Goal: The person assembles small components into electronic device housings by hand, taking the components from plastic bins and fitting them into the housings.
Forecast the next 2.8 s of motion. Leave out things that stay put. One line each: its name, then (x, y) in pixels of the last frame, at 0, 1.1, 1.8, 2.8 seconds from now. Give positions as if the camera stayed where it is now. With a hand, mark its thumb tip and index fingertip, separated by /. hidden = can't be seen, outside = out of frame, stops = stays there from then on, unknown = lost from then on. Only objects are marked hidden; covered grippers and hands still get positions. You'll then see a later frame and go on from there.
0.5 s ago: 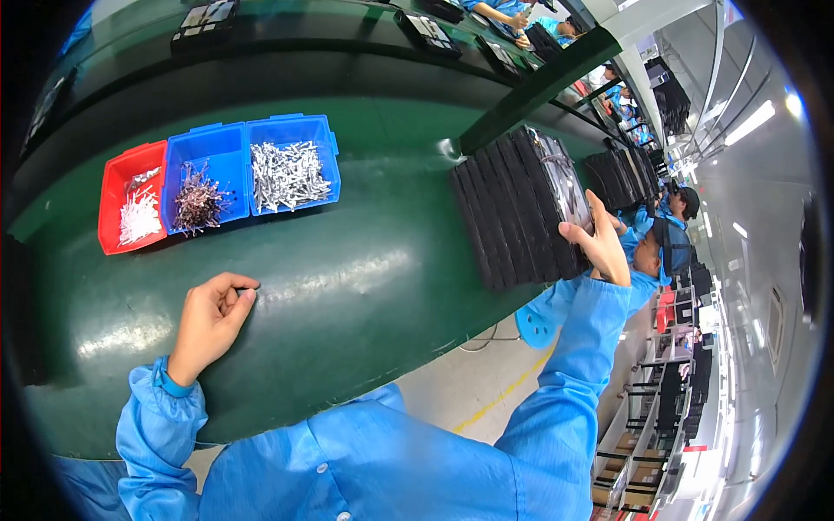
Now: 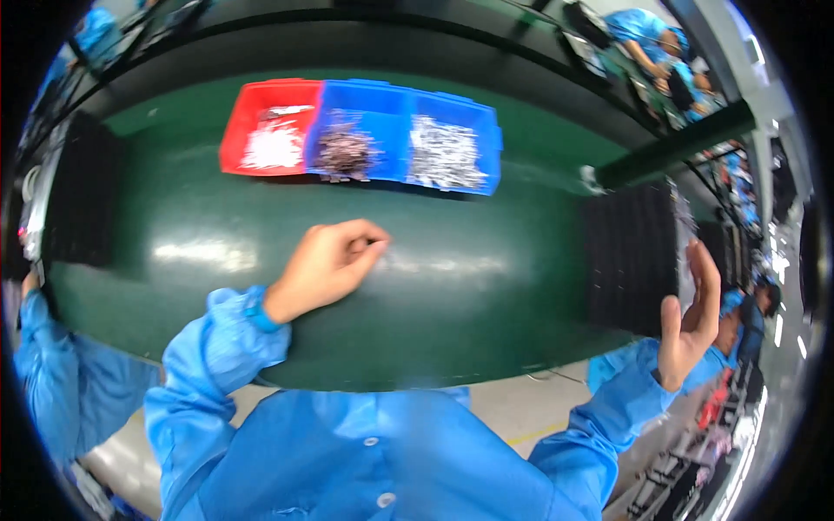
small thin metal strip component: hidden (310, 141) (389, 239) (388, 237)
left hand: (377, 247)/(377, 242) (301, 149)/(303, 139) (372, 236)/(382, 229) (364, 226)/(370, 225)
right hand: (660, 292)/(693, 248) (514, 163)/(507, 171) (389, 254)/(394, 233) (404, 250)/(413, 227)

